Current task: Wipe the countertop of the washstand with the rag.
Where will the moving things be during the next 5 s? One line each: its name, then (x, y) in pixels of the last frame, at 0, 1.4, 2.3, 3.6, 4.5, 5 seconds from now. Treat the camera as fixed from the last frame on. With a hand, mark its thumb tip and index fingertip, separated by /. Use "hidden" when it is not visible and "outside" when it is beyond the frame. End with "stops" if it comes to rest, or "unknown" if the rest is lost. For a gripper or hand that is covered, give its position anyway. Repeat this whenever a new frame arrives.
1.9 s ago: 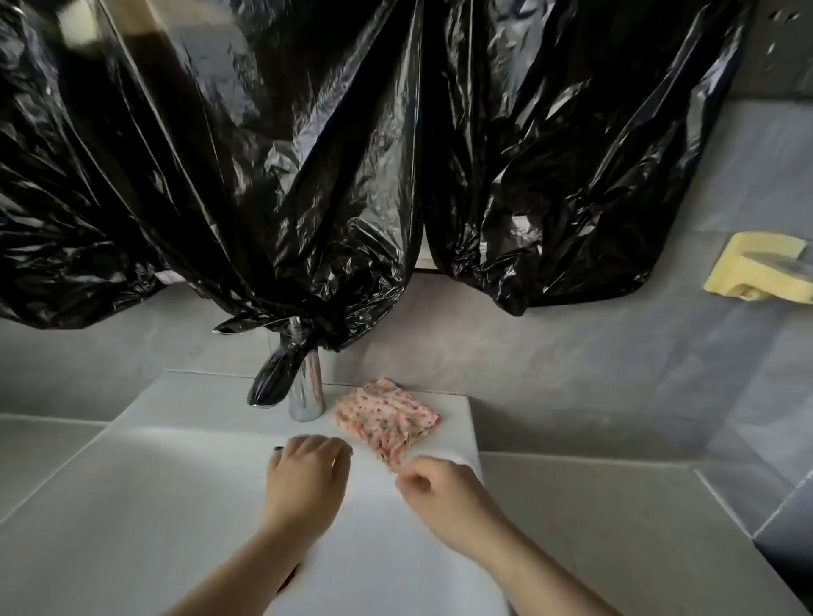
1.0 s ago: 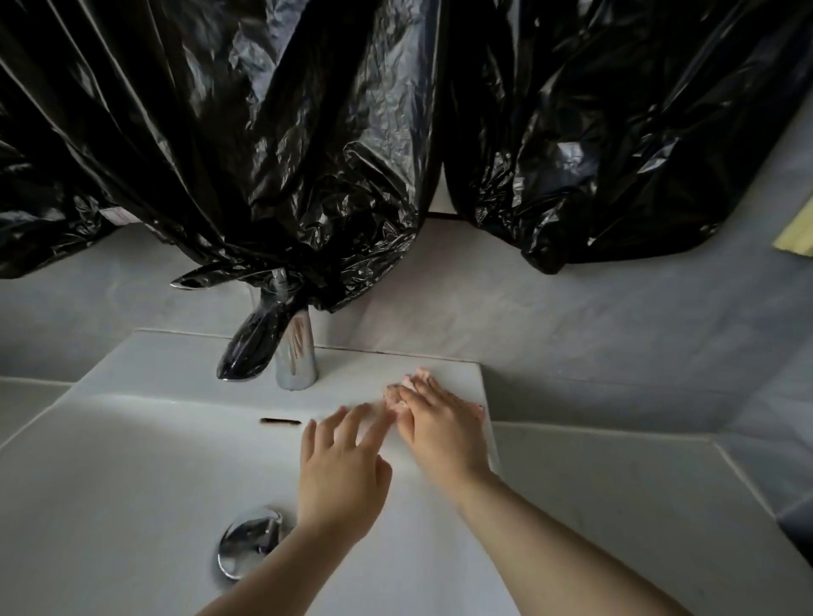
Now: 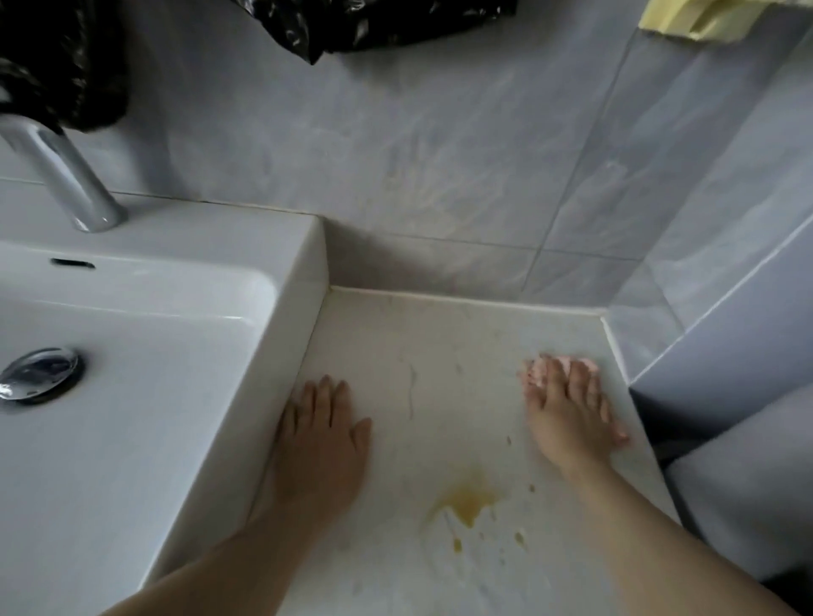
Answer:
pink patterned rag: (568, 391) (411, 314) (579, 344) (590, 408) (600, 394) (605, 440)
left hand: (363, 426)/(338, 412) (360, 419)/(334, 395) (363, 419)/(335, 398) (365, 421)/(335, 399) (365, 423)/(335, 398) (360, 455)/(331, 421)
right hand: (518, 376)/(532, 347) (388, 316)/(394, 290) (554, 336)/(575, 317) (564, 379)/(560, 360) (561, 372)/(562, 346) (558, 426)/(562, 392)

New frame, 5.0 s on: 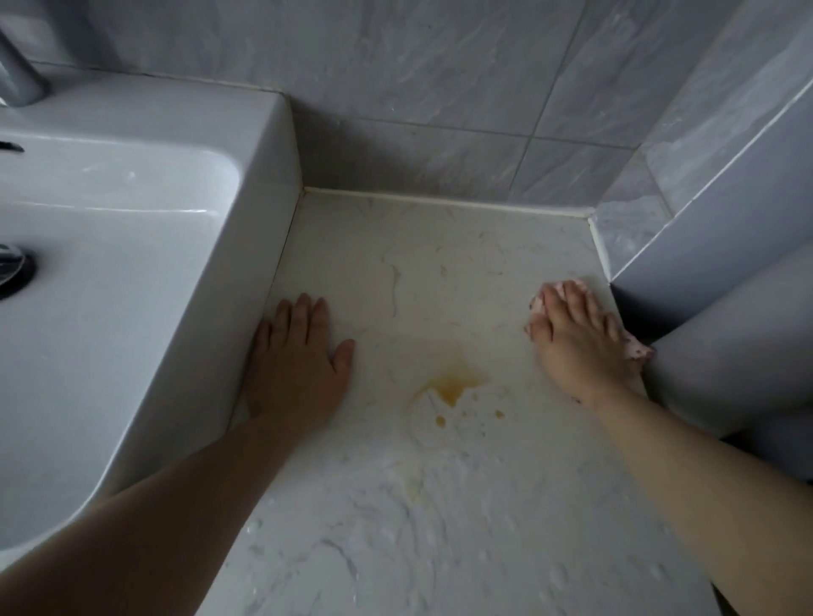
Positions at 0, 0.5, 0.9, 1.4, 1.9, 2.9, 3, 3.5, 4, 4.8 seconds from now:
pink patterned rag: (582, 328) (551, 318) (588, 343) (580, 344) (573, 343) (579, 372) (561, 421) (588, 439) (548, 451) (539, 390)
left hand: (343, 346)/(313, 319) (339, 405)/(308, 348) (338, 404)/(307, 346) (336, 404)/(308, 349) (337, 406)/(308, 346) (327, 451)/(298, 402) (328, 451)/(298, 398) (329, 454)/(299, 390) (327, 469)/(301, 392) (290, 549)/(280, 469)
right hand: (538, 317)/(543, 288) (508, 301)/(526, 272) (541, 323)/(556, 295) (532, 332)/(535, 297) (526, 329)/(536, 296) (530, 361)/(545, 328) (507, 442)/(517, 395) (534, 439)/(547, 394) (488, 480)/(507, 425) (462, 371)/(482, 335)

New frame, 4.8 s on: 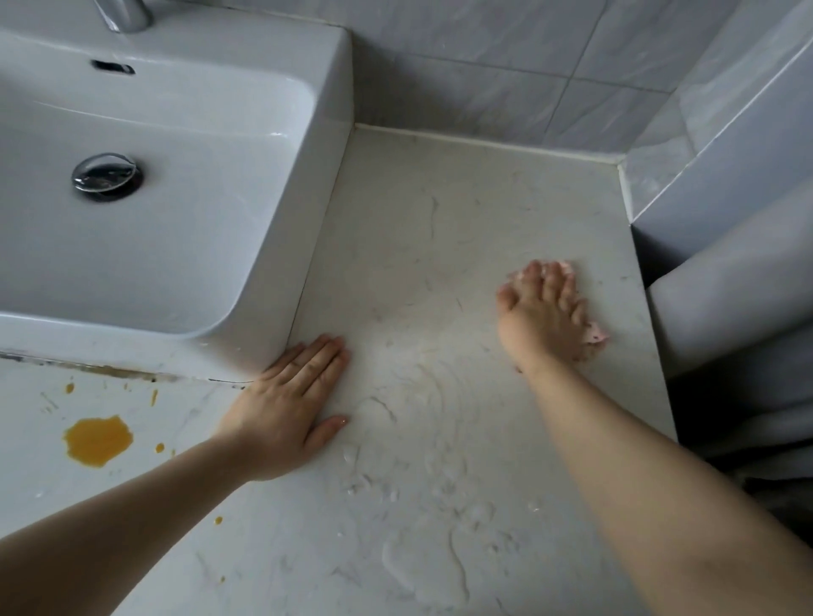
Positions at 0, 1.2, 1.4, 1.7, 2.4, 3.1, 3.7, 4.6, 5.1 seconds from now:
pink patterned rag: (555, 309) (492, 308) (499, 328) (468, 337) (580, 401) (615, 406) (635, 450) (603, 535) (590, 460)
left hand: (346, 401)/(335, 351) (297, 443)/(315, 382) (297, 442)/(314, 380) (303, 428)/(317, 374) (324, 423)/(314, 380) (326, 424)/(313, 377) (329, 425)/(317, 372) (306, 452)/(299, 404) (304, 456)/(291, 406)
right hand: (489, 289)/(508, 261) (453, 310)/(469, 277) (427, 319)/(449, 292) (426, 355)/(432, 320) (513, 412)/(532, 369) (561, 408)/(571, 363) (580, 429)/(608, 387) (541, 468)/(590, 447) (545, 419)/(586, 394)

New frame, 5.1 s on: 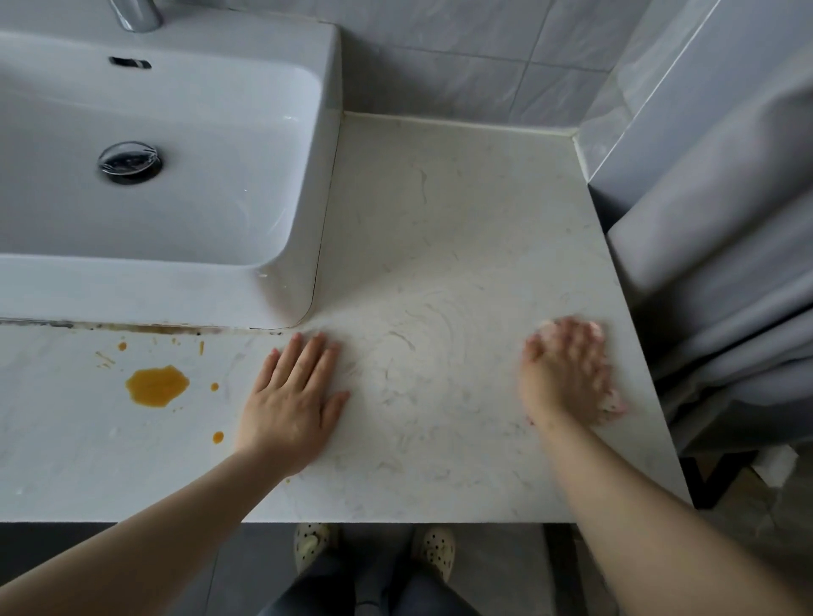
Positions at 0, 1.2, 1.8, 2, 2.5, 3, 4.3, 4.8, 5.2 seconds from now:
pink patterned rag: (574, 366) (371, 333) (413, 356) (451, 344) (419, 374) (462, 392) (390, 411) (395, 393) (342, 387)
left hand: (342, 381)/(321, 350) (328, 403)/(278, 341) (326, 395)/(305, 345) (328, 398)/(304, 342) (327, 399)/(310, 358) (327, 401)/(316, 365) (281, 482)/(263, 393) (259, 483)/(264, 352) (262, 484)/(265, 359)
right hand: (536, 337)/(566, 316) (323, 347)/(330, 315) (364, 371)/(381, 336) (406, 360)/(412, 319) (396, 381)/(405, 335) (408, 407)/(422, 355) (344, 417)/(371, 362) (343, 402)/(370, 354) (291, 408)/(303, 353)

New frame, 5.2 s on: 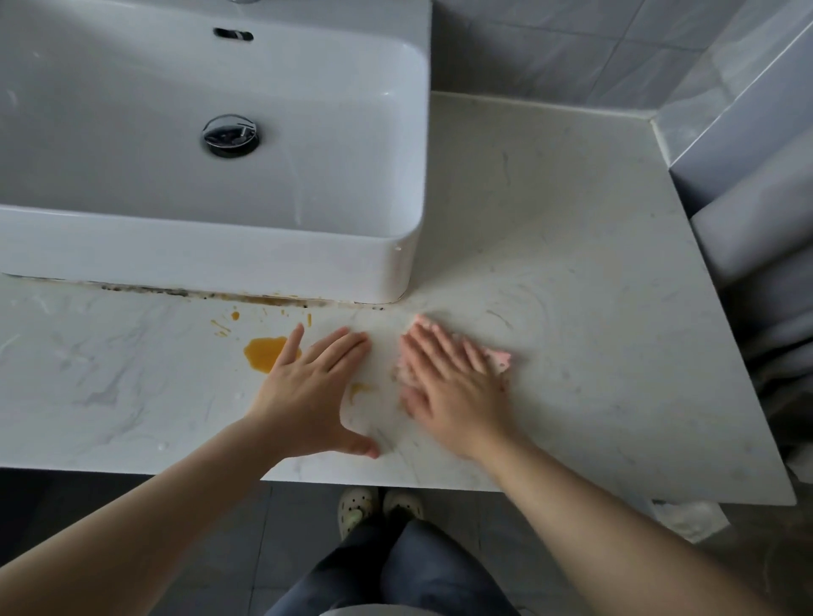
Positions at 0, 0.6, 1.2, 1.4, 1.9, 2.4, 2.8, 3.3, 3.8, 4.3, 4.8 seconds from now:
pink patterned rag: (448, 362) (599, 352) (571, 400) (431, 385) (383, 376) (402, 365) (367, 382) (394, 363) (353, 353) (309, 359) (236, 347)
left hand: (385, 450)/(369, 333) (417, 445)/(368, 337) (394, 446)/(374, 326) (368, 430)/(343, 350) (227, 409)/(197, 310) (210, 395)/(202, 328) (227, 394)/(203, 329) (252, 385)/(202, 325) (222, 389)/(200, 325) (188, 393)/(189, 339) (164, 418)/(148, 325)
right hand: (403, 380)/(406, 329) (560, 347)/(576, 308) (521, 374)/(560, 349) (380, 388)/(401, 345) (350, 367)/(388, 321) (356, 357)/(393, 318) (318, 381)/(350, 331) (367, 353)/(395, 309) (305, 361)/(324, 313) (257, 362)/(307, 316) (171, 346)/(209, 316)

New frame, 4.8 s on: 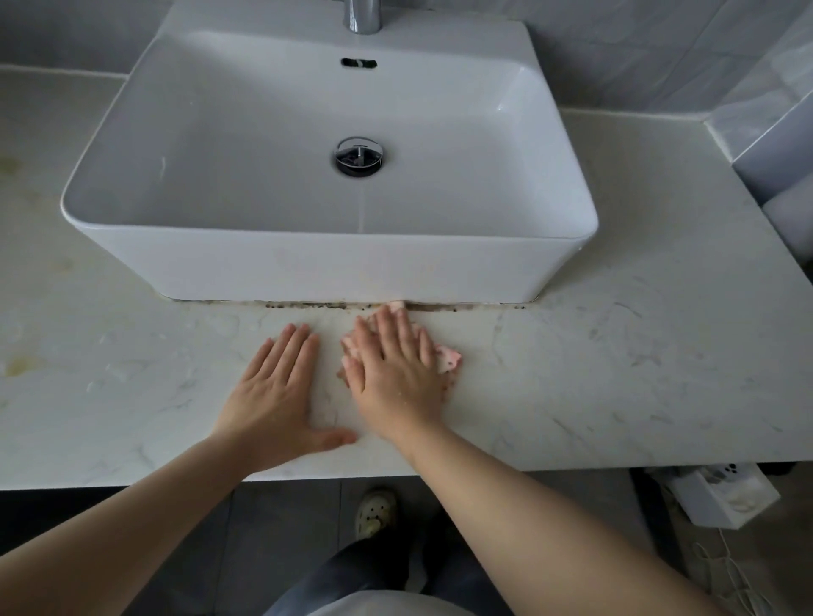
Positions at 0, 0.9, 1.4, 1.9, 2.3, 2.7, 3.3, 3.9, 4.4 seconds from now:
pink patterned rag: (400, 353) (485, 352) (471, 368) (445, 365) (438, 361) (440, 361) (444, 169) (447, 177) (444, 259)
left hand: (364, 424)/(309, 339) (362, 421)/(307, 339) (362, 420)/(308, 351) (381, 403)/(325, 357) stops
right hand: (350, 355)/(363, 326) (423, 354)/(435, 317) (426, 369)/(435, 337) (416, 371)/(420, 326) (397, 392)/(402, 338) (416, 351)/(432, 357) (432, 168)/(435, 176) (444, 179)/(454, 178) (427, 150)/(443, 186)

